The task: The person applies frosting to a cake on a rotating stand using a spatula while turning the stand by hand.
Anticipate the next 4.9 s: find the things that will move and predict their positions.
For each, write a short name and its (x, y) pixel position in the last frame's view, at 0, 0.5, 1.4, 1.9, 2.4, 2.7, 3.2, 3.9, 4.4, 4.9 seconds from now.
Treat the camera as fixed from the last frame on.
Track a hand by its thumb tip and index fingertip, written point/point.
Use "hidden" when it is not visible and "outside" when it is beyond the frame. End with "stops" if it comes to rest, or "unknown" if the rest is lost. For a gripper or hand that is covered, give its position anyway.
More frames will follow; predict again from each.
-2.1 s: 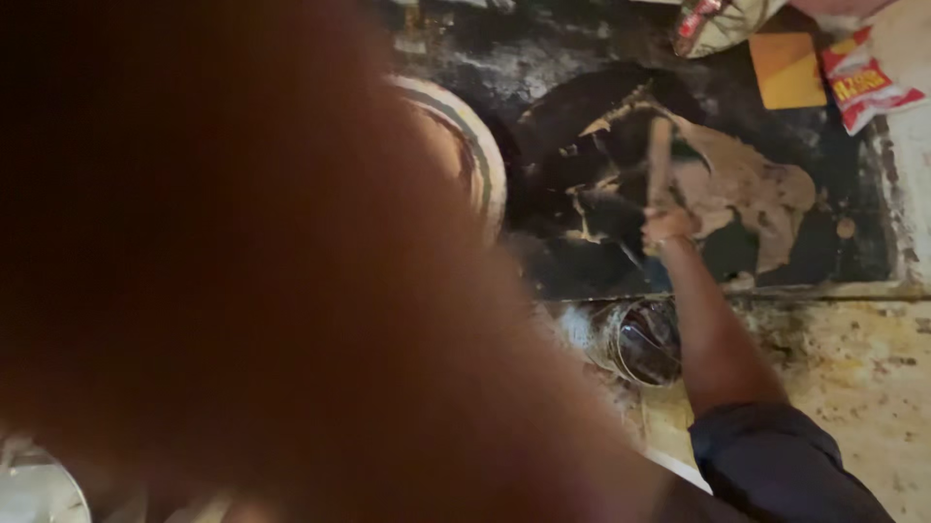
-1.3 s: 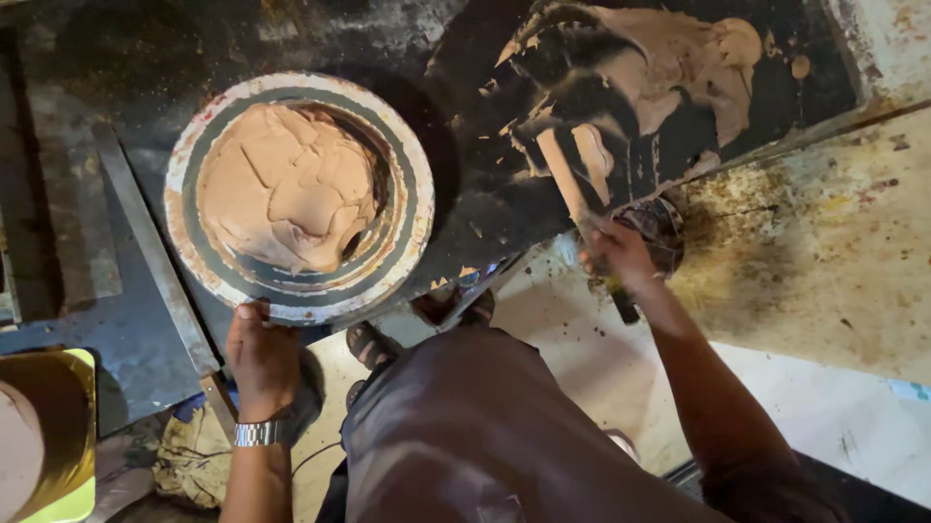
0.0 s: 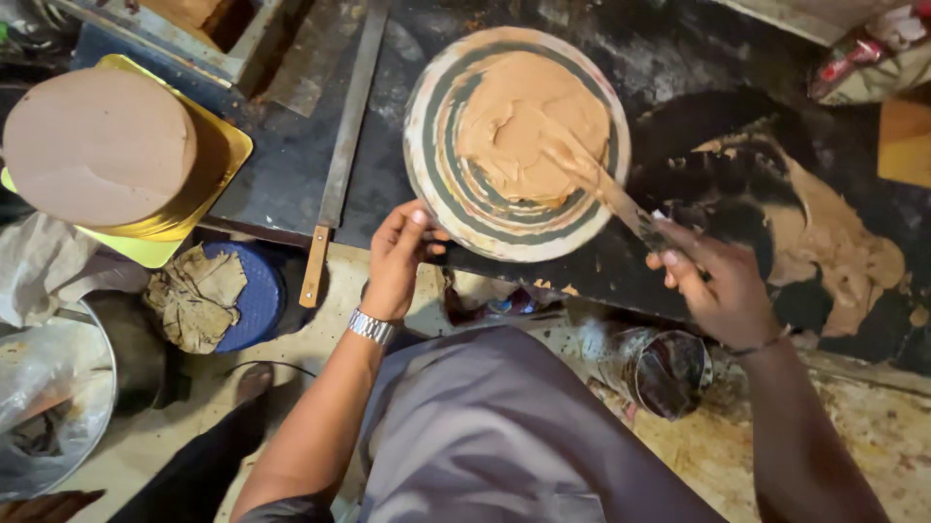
metal icing spatula: (623, 206) (575, 188) (645, 120) (551, 120) (544, 115) (533, 95) (551, 118) (580, 150) (544, 68) (553, 80)
round striped cake turntable: (516, 145) (514, 135) (522, 147) (530, 139) (530, 139) (526, 136) (543, 137) (539, 137) (540, 126) (532, 128)
square chocolate-frosted cake: (532, 126) (534, 123) (538, 137) (553, 128) (550, 128) (542, 127) (565, 126) (555, 124) (557, 117) (550, 119)
left hand: (422, 217)/(435, 212) (455, 227)/(468, 228) (450, 223)/(462, 217) (480, 226)/(491, 221) (489, 226)/(500, 218) (493, 230)/(503, 222) (528, 242)/(521, 246) (493, 220)/(500, 212) (507, 227)/(512, 225) (500, 221)/(505, 218)
right hand: (668, 254)/(656, 221) (631, 233)/(611, 201) (731, 162)/(691, 131) (656, 114)/(590, 85) (643, 97)/(599, 78) (626, 72)/(584, 63) (633, 81)/(595, 70) (671, 105)/(644, 103) (633, 44)/(599, 27) (650, 52)/(604, 41)

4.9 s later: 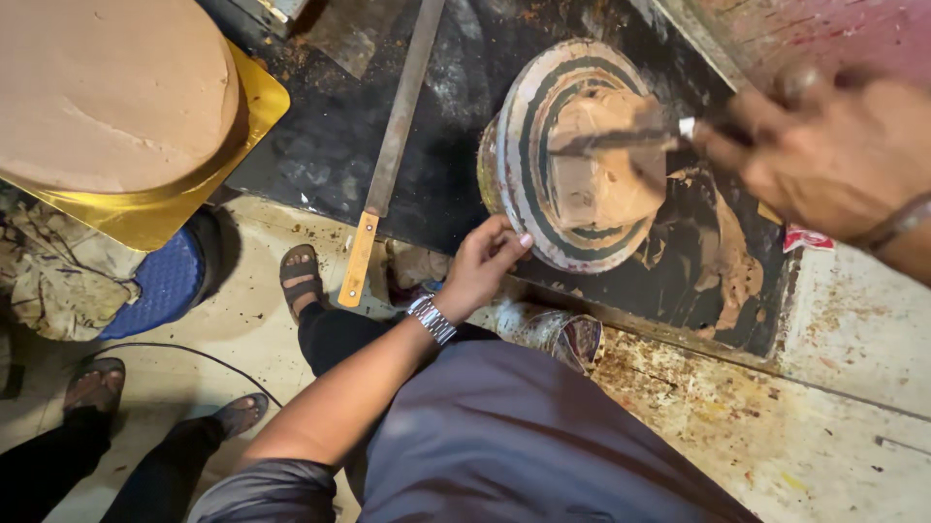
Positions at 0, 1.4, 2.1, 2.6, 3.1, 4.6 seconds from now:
metal icing spatula: (647, 137) (690, 344) (625, 393) (624, 334) (618, 270) (675, 211)
round striped cake turntable: (579, 157) (557, 199) (566, 214) (534, 179) (587, 190) (592, 181)
square chocolate-frosted cake: (608, 160) (558, 190) (565, 207) (537, 169) (608, 181) (627, 176)
left hand: (529, 239)/(530, 236) (491, 257)/(481, 223) (509, 254)/(493, 214) (439, 244)/(448, 248) (488, 239)/(497, 252) (528, 243)/(526, 246)
right hand: (754, 157)/(708, 123) (688, 352)/(688, 341) (629, 423)/(626, 407) (626, 376)/(630, 346) (639, 333)/(638, 301) (790, 237)/(755, 199)

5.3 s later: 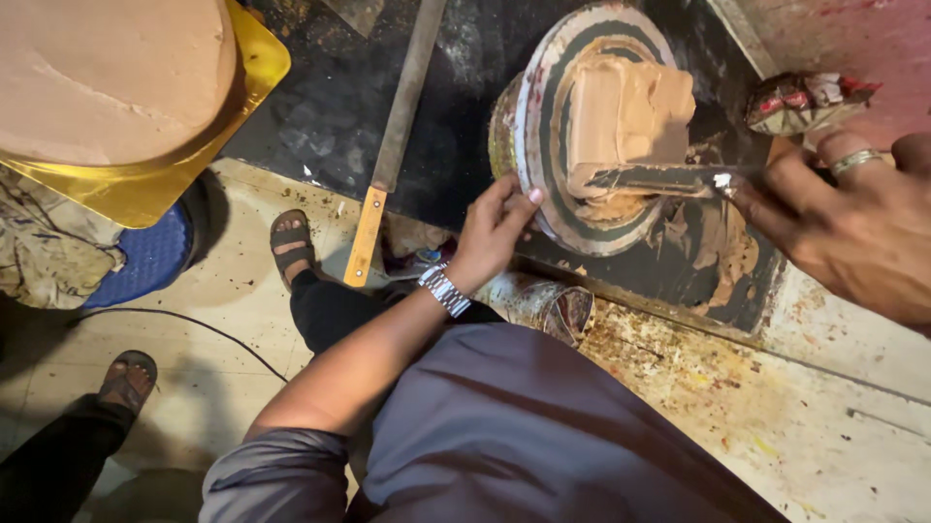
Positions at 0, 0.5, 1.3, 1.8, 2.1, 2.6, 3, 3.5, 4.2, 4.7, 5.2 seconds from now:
metal icing spatula: (681, 180) (678, 108) (694, 154) (675, 89) (661, 94) (677, 147) (676, 178) (665, 128) (683, 162) (691, 88) (674, 185)
round striped cake turntable: (596, 131) (596, 122) (600, 117) (586, 119) (579, 119) (585, 124) (584, 127) (585, 120) (587, 126) (588, 129) (584, 134)
square chocolate-frosted cake: (630, 123) (625, 122) (631, 110) (615, 111) (611, 116) (615, 119) (617, 119) (616, 111) (621, 121) (622, 136) (624, 125)
left hand: (537, 195)/(530, 200) (533, 193)/(527, 202) (525, 153)/(523, 171) (502, 161)/(520, 162) (520, 198)/(533, 203) (511, 165)/(522, 164) (506, 140)/(518, 148) (516, 205)/(533, 199) (500, 158)/(509, 140) (525, 207)/(535, 203) (515, 179)/(524, 179)
right hand: (790, 209)/(734, 175) (819, 148)/(767, 119) (826, 173)/(757, 141) (807, 106)/(754, 61) (790, 115)/(735, 77) (800, 167)/(745, 134) (793, 183)/(747, 154) (793, 143)/(748, 109) (794, 179)/(751, 146) (804, 131)/(762, 89) (788, 213)/(733, 178)

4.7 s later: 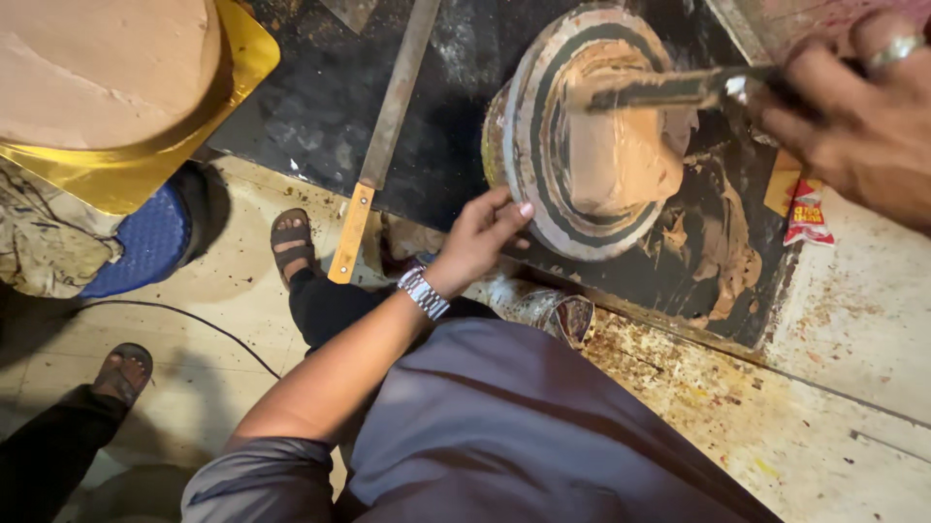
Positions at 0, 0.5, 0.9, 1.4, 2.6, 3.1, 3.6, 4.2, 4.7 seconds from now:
metal icing spatula: (691, 90) (674, 186) (691, 116) (678, 172) (669, 142) (680, 178) (675, 100) (652, 156) (630, 195)
square chocolate-frosted cake: (623, 138) (624, 127) (620, 137) (609, 130) (620, 124) (623, 119) (603, 127) (605, 121) (592, 123)
left hand: (526, 208)/(536, 204) (516, 180)/(525, 180) (499, 166)/(510, 151) (497, 175)/(510, 158) (473, 148)/(502, 137) (463, 135)/(501, 127) (467, 166)/(503, 177) (425, 132)/(475, 126) (461, 150)/(486, 160)
right hand: (804, 132)/(761, 90) (788, 214)/(734, 180) (782, 161)/(738, 137) (765, 184)/(740, 150) (786, 162)/(735, 124) (782, 208)/(746, 174) (753, 179)/(716, 143) (776, 194)/(717, 149) (737, 155)/(717, 118)

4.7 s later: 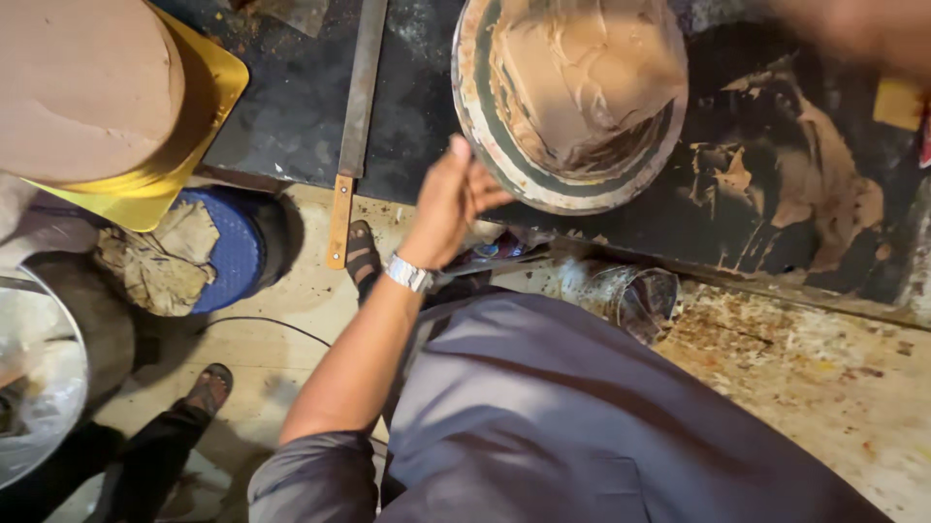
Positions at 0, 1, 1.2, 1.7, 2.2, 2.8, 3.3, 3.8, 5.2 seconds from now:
metal icing spatula: (655, 139) (647, 210) (628, 230) (721, 234) (720, 279) (649, 251) (650, 176) (635, 140) (662, 164)
round striped cake turntable: (570, 87) (546, 80) (534, 72) (536, 92) (538, 104) (520, 93) (549, 98) (559, 90) (551, 97)
square chocolate-frosted cake: (589, 73) (545, 69) (533, 61) (538, 72) (544, 87) (523, 80) (554, 86) (566, 77) (557, 77)
left hand: (456, 137)/(492, 142) (459, 167)/(472, 175) (456, 176)/(467, 186) (423, 157)/(440, 156) (446, 177)/(461, 173) (419, 167)/(443, 168) (451, 169)/(460, 179) (479, 180)/(487, 186) (479, 196)/(486, 202)
right hand: (769, 57)/(730, 22) (659, 256)/(668, 215) (648, 271)/(651, 230) (716, 296)/(720, 260) (704, 319)/(725, 292) (648, 287)/(659, 260) (681, 234)/(679, 196) (662, 203)/(660, 171) (678, 230)/(686, 192)

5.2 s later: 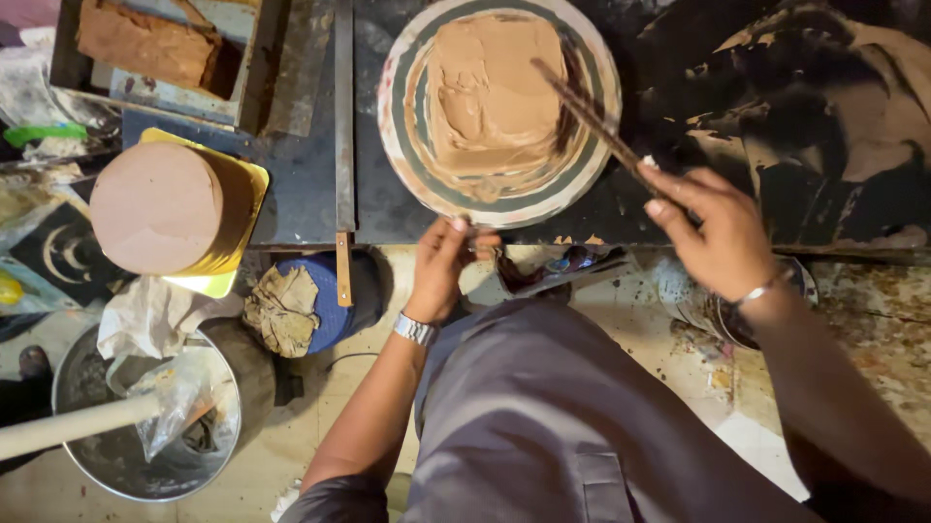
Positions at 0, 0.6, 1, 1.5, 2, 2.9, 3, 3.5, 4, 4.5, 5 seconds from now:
metal icing spatula: (611, 141) (608, 129) (570, 157) (598, 152) (580, 163) (823, 234) (720, 222) (673, 201) (787, 207) (785, 196) (763, 153)
round striped cake turntable: (499, 110) (500, 111) (508, 106) (506, 108) (507, 104) (520, 95) (519, 108) (499, 101) (507, 108) (517, 99) (507, 97)
square chocolate-frosted cake: (498, 92) (498, 94) (511, 92) (510, 90) (508, 80) (510, 85) (512, 97) (492, 88) (503, 92) (513, 81) (509, 79)
left hand: (456, 220)/(471, 223) (460, 224)/(477, 226) (424, 203)/(440, 201) (462, 216)/(476, 222) (458, 209)/(474, 212) (474, 223)/(486, 224) (470, 225)/(485, 225) (445, 217)/(468, 216) (454, 217)/(475, 218) (474, 215)/(491, 221) (408, 178)/(424, 179)
right hand: (652, 203)/(649, 161) (639, 194)/(636, 158) (611, 228)/(603, 189) (640, 218)/(634, 181) (633, 220)/(624, 185) (787, 275)/(801, 258) (725, 268)/(721, 262) (710, 246)/(717, 216) (770, 267)/(776, 237) (762, 245)/(779, 232) (742, 222)/(767, 173)

